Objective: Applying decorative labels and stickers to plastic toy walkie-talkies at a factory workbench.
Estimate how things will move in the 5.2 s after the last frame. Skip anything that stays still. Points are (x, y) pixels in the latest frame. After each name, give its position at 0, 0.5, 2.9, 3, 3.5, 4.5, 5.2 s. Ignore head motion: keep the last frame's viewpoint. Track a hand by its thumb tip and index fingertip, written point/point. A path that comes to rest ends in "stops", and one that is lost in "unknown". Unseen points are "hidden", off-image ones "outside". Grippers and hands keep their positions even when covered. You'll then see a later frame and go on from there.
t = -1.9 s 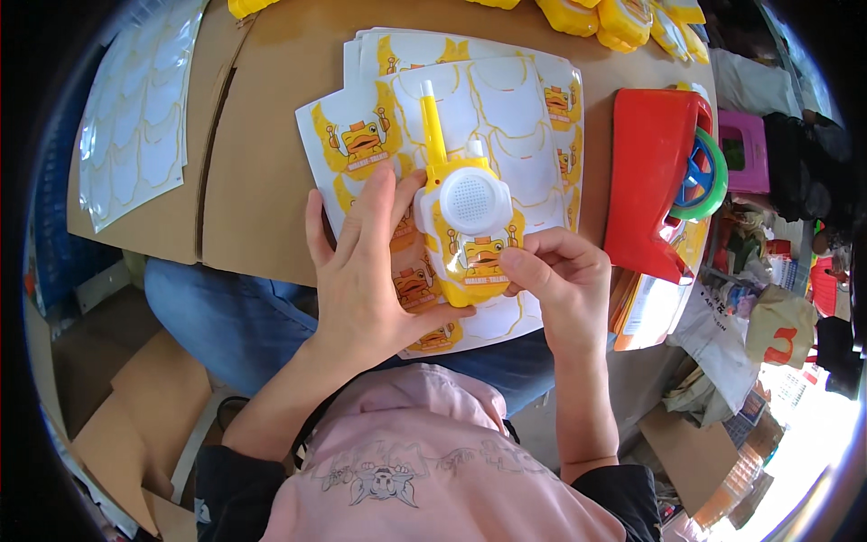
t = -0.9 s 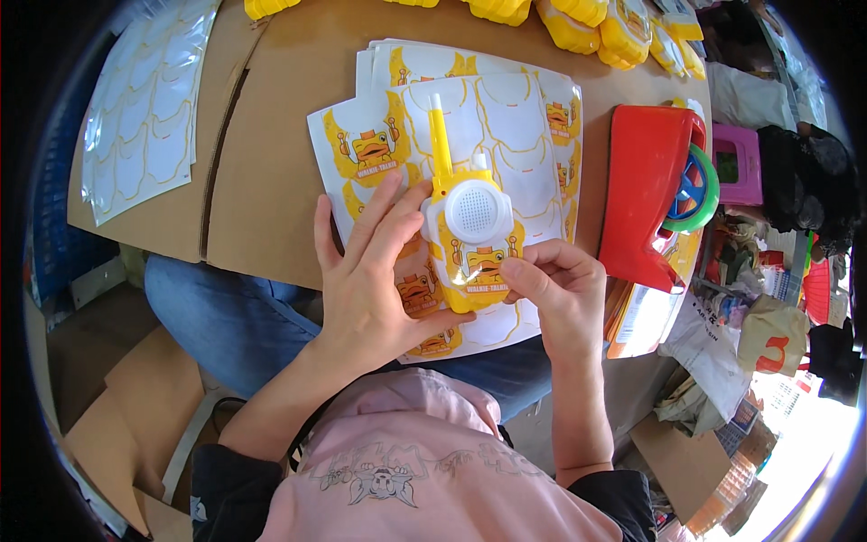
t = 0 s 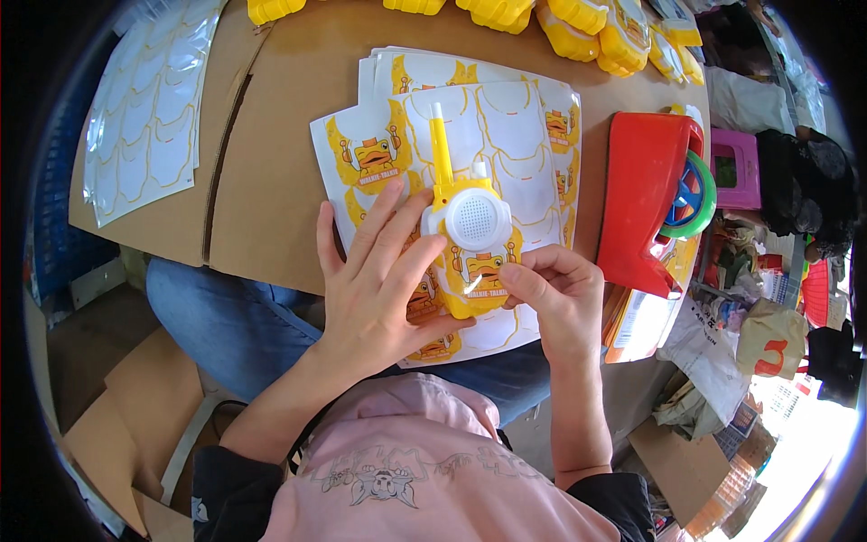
right hand: (503, 270)/(508, 264) (505, 268)/(511, 260) (501, 265)/(507, 265) (500, 267)/(507, 267) (505, 261)/(514, 262) (496, 257)/(505, 261) (490, 278)/(524, 198)

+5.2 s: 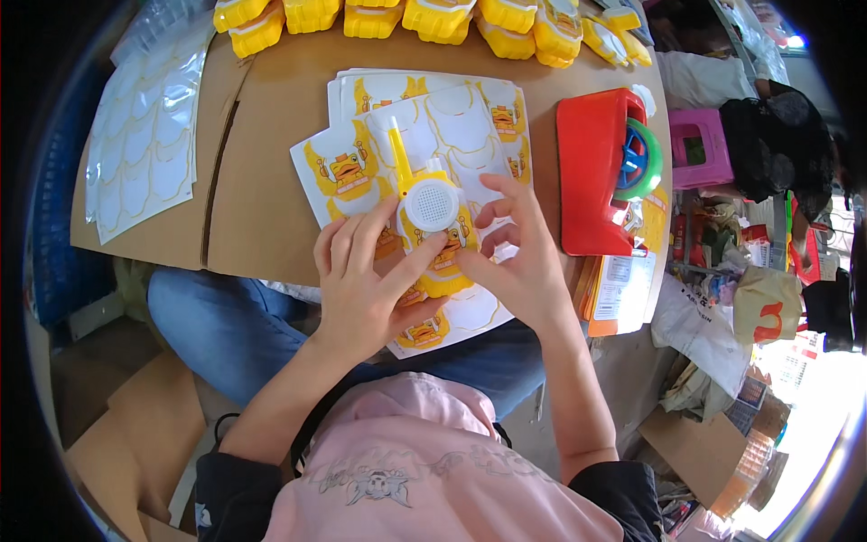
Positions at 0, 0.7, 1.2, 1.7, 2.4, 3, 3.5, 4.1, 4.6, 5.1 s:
yellow and white toy walkie-talkie: (433, 224) (434, 226) (432, 224) (430, 220) (480, 197) (624, 26) (271, 136) (271, 114) (273, 97) (273, 97)
yellow and white toy walkie-talkie: (604, 42) (604, 42) (604, 42) (604, 42) (604, 42) (604, 42) (604, 42) (588, 45) (608, 131) (485, 173)
yellow cartoon duck sticker: (446, 251) (447, 248) (444, 249) (443, 246) (492, 235) (628, 34) (278, 156) (269, 131) (274, 108) (274, 108)
yellow cartoon duck sticker: (344, 169) (344, 169) (344, 169) (344, 169) (344, 169) (344, 169) (344, 169) (344, 169) (344, 169) (384, 178)
white sheet of duck stickers: (419, 220) (419, 220) (419, 220) (419, 220) (419, 220) (419, 220) (419, 220) (419, 220) (419, 220) (443, 233)
left hand: (436, 296)/(441, 242) (439, 298)/(435, 243) (437, 292)/(433, 239) (433, 288)/(423, 234) (471, 297)/(459, 221) (416, 266)/(432, 186) (262, 128)/(253, 97) (255, 113)/(238, 84) (361, 249)/(362, 195) (395, 194)/(364, 126)
right hand: (461, 260)/(484, 186) (461, 196)/(461, 196) (460, 260)/(470, 203) (458, 228)/(463, 199) (537, 198)/(502, 154) (657, 34)/(649, 25) (550, 53)/(548, 24) (584, 52)/(568, 21) (609, 178)/(670, 144) (466, 227)/(502, 170)

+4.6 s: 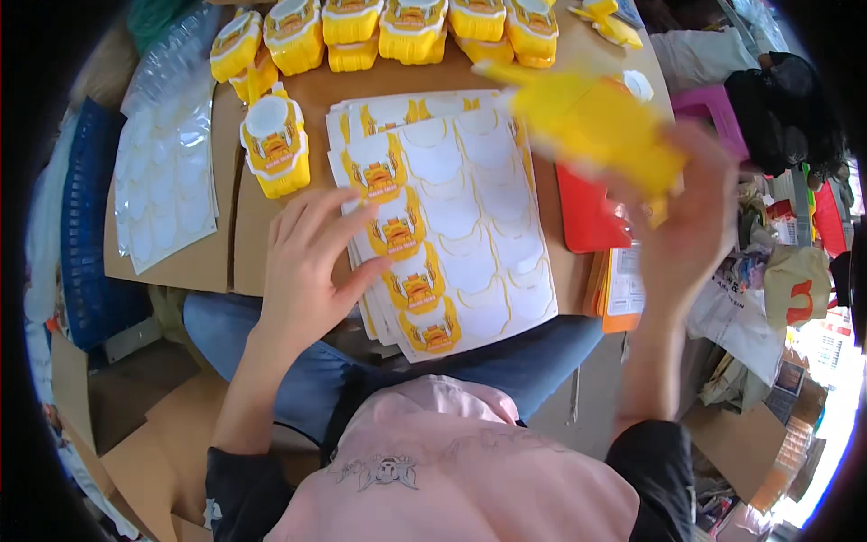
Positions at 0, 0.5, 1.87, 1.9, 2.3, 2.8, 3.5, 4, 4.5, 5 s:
yellow and white toy walkie-talkie: (596, 125) (487, 183) (486, 192) (486, 192) (486, 192) (486, 192) (486, 192) (501, 192) (472, 241) (480, 242)
yellow cartoon duck sticker: (378, 175) (389, 198) (382, 251) (383, 251) (378, 246) (372, 243) (390, 234) (558, 117) (527, 185) (486, 265)
white sheet of duck stickers: (450, 230) (460, 246) (462, 256) (463, 256) (461, 249) (458, 250) (456, 253) (446, 248) (441, 234) (441, 234)
left hand: (374, 265)/(369, 215) (404, 211)/(366, 150) (365, 191)/(380, 200) (365, 191)/(380, 200) (365, 190)/(379, 197) (365, 186)/(381, 201) (371, 256)/(332, 175) (357, 231)/(321, 161) (425, 282)/(407, 201) (458, 314)/(433, 195)
right hand: (601, 174)/(660, 128) (475, 236)/(501, 178) (413, 244)/(393, 197) (413, 246)/(394, 198) (401, 250)/(396, 208) (392, 281)/(394, 235) (399, 233)/(410, 211) (492, 232)/(553, 138) (495, 271)/(539, 214) (499, 275)/(505, 272)

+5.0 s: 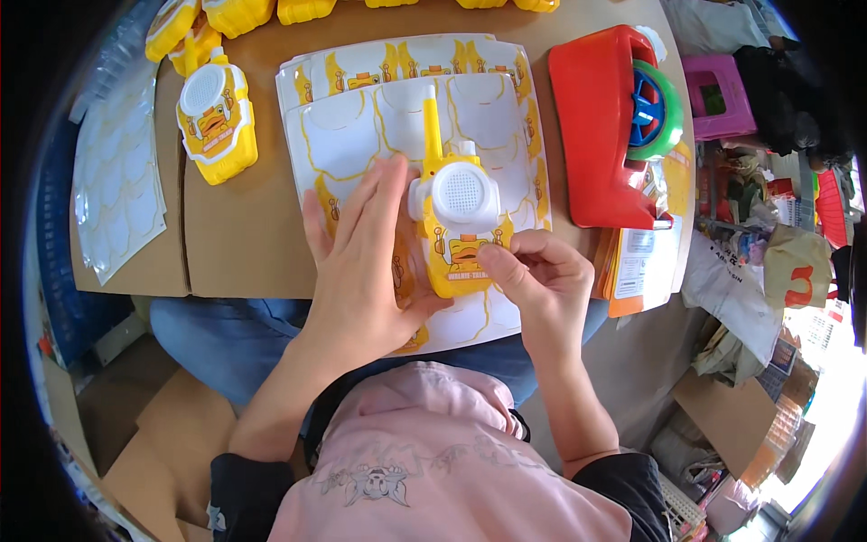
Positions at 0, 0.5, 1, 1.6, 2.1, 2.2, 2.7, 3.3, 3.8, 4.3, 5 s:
left hand: (437, 299)/(397, 164) (445, 298)/(377, 172) (443, 299)/(381, 176) (442, 301)/(391, 193) (441, 302)/(433, 232) (443, 303)/(435, 232) (443, 301)/(435, 228) (443, 301)/(438, 232) (443, 298)/(432, 227) stops

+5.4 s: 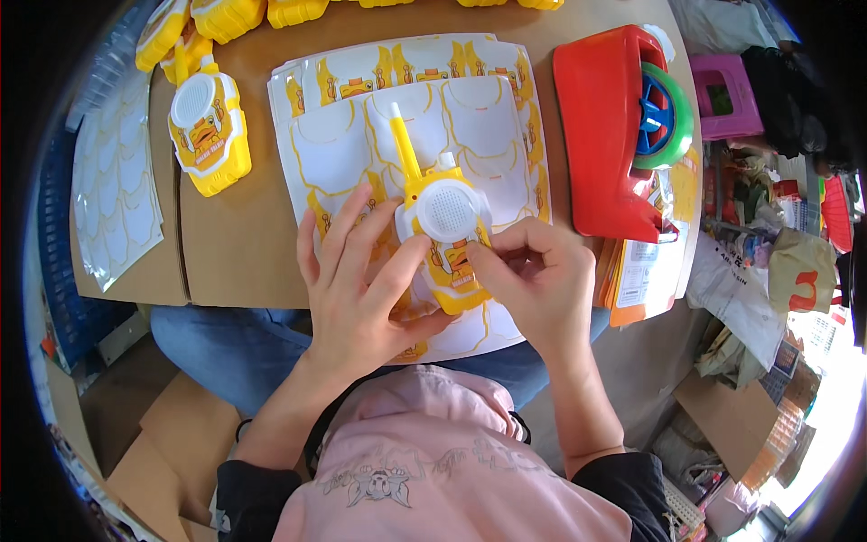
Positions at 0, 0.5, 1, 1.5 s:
yellow cartoon duck sticker: (458, 262) (466, 260) (480, 262) (465, 255)
left hand: (445, 305)/(424, 239) (441, 306)/(421, 241) (441, 304)/(390, 199) (445, 300)/(381, 195)

